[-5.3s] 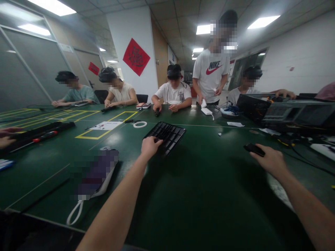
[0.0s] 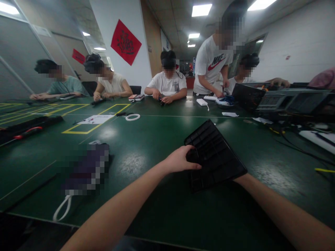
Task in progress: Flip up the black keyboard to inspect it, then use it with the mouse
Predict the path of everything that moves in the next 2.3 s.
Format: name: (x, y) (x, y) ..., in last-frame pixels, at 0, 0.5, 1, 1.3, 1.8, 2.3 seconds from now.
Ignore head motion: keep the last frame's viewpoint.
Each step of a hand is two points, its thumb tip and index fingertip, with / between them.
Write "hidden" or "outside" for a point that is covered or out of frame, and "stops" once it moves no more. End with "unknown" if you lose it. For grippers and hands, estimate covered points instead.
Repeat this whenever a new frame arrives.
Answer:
black keyboard: (214, 156) (185, 134) (137, 134) (136, 135) (137, 135) (147, 132)
black mouse: hidden (225, 142) (251, 144) (266, 145) (265, 145) hidden
left hand: (200, 166)/(195, 148) (180, 140)/(172, 139) (146, 136)/(134, 138) (145, 133)/(133, 134) (145, 136)/(134, 137) (153, 134)/(146, 135)

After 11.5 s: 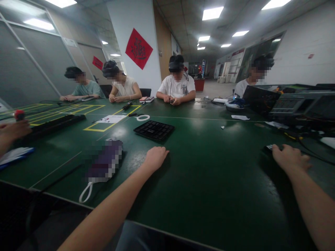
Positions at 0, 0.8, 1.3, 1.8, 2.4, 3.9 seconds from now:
black keyboard: (154, 130) (154, 130) (155, 130) (159, 129) (210, 150) hidden
black mouse: (272, 150) (272, 150) (272, 150) (255, 151) (227, 152) hidden
left hand: (169, 152)/(163, 155) (166, 144)/(161, 153) (159, 127)/(155, 127) (161, 130)/(156, 131) (209, 152)/(205, 148) (189, 140)/(190, 144)
right hand: (276, 143)/(284, 147) (273, 144)/(282, 147) (269, 145)/(281, 146) unknown

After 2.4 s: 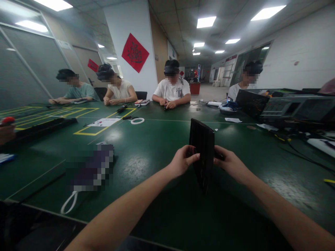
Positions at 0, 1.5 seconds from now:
left hand: (201, 155)/(198, 151) (182, 143)/(183, 147)

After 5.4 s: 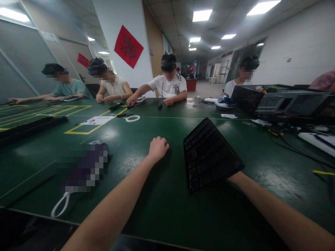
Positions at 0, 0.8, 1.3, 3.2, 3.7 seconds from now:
black keyboard: hidden (210, 156) (186, 137) (146, 137) (146, 137)
black mouse: hidden hidden (221, 144) (257, 146) (257, 146)
left hand: (167, 144)/(165, 146) (197, 163)/(194, 149) (179, 142)/(174, 138) (186, 153)/(180, 157) (185, 150)/(178, 155)

